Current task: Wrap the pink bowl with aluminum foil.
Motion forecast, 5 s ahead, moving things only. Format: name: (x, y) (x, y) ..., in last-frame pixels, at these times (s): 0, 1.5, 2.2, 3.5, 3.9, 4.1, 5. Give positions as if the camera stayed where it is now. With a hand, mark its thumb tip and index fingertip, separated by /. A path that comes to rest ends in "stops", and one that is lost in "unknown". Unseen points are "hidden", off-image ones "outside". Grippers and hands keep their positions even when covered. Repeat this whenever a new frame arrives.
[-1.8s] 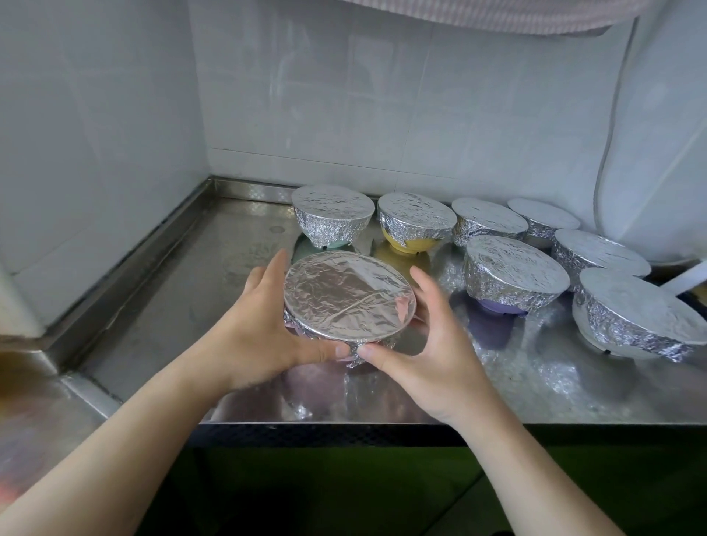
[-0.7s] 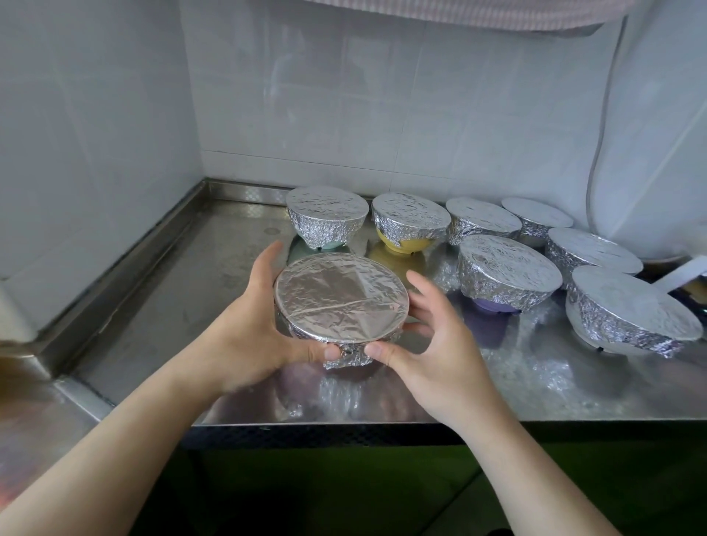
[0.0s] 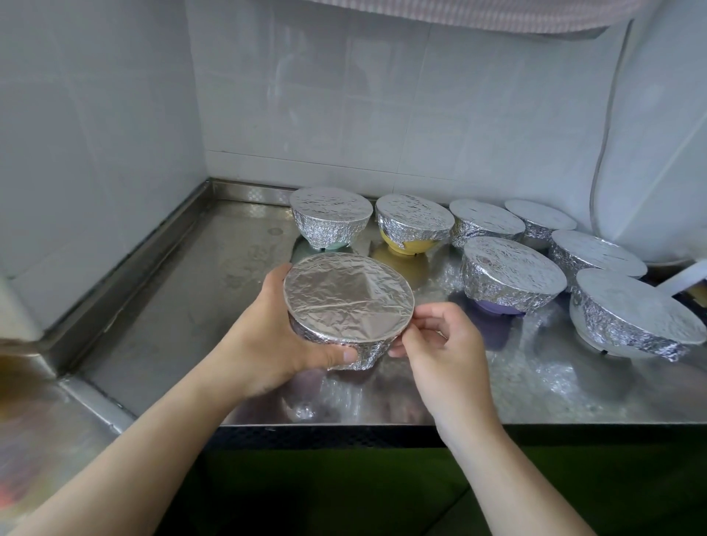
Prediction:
foil-covered pink bowl: (348, 309) (355, 313) (352, 313) (350, 307) (351, 302) (355, 302) (360, 301)
left hand: (356, 363)/(301, 263) (349, 367)/(325, 279) (336, 363)/(302, 255) (324, 350)/(326, 287) (314, 340)/(315, 293) (328, 350)/(323, 293) (369, 357)/(316, 279)
right hand: (409, 327)/(410, 317) (376, 357)/(401, 279) (375, 370)/(415, 275) (362, 354)/(389, 290) (365, 357)/(413, 282) (357, 358)/(400, 280) (353, 354)/(421, 278)

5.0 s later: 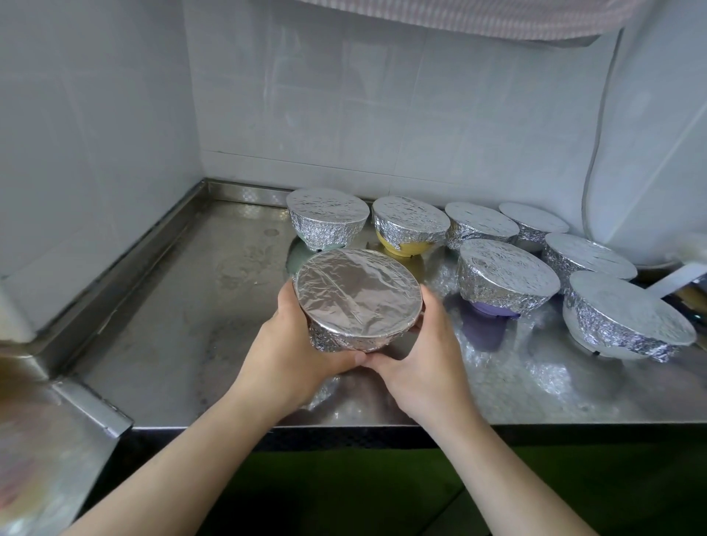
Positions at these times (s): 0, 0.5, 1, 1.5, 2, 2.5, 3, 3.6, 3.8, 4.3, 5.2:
foil-covered pink bowl: (358, 303) (358, 303) (347, 303) (347, 300) (348, 302) (347, 299) (345, 302) (320, 314) (320, 315) (326, 315) (318, 319)
left hand: (367, 359)/(314, 280) (363, 359)/(315, 284) (362, 366)/(302, 258) (362, 348)/(297, 254) (369, 356)/(289, 246) (380, 352)/(287, 244) (383, 350)/(289, 251) (270, 292)/(276, 266) (264, 291)/(274, 263) (261, 283)/(284, 268) (258, 297)/(286, 271)
right hand: (350, 355)/(418, 279) (360, 354)/(417, 284) (392, 361)/(405, 296) (361, 345)/(396, 270) (401, 304)/(404, 277) (406, 269)/(379, 273) (402, 269)/(385, 265) (376, 283)/(370, 271) (379, 284)/(364, 282) (378, 271)/(348, 278) (377, 286)/(348, 287)

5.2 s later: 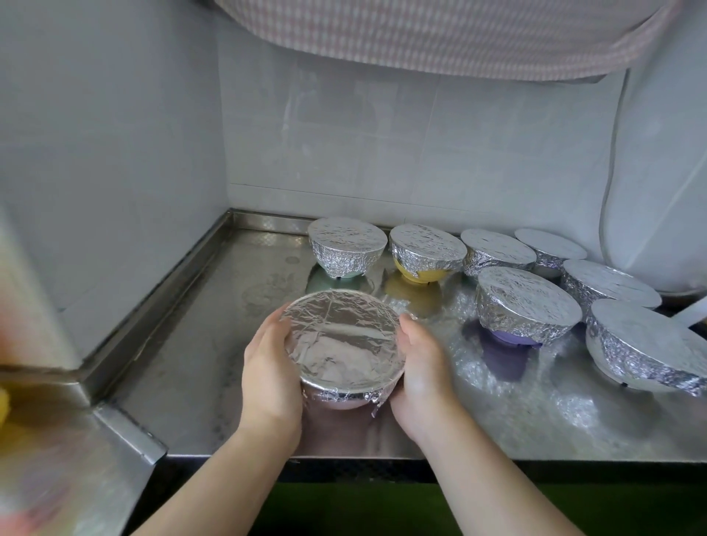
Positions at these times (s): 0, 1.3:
foil-covered pink bowl: (342, 348) (263, 264)
left hand: (286, 327)/(313, 302) (222, 261)/(232, 269)
right hand: (399, 316)/(370, 316) (310, 265)/(299, 266)

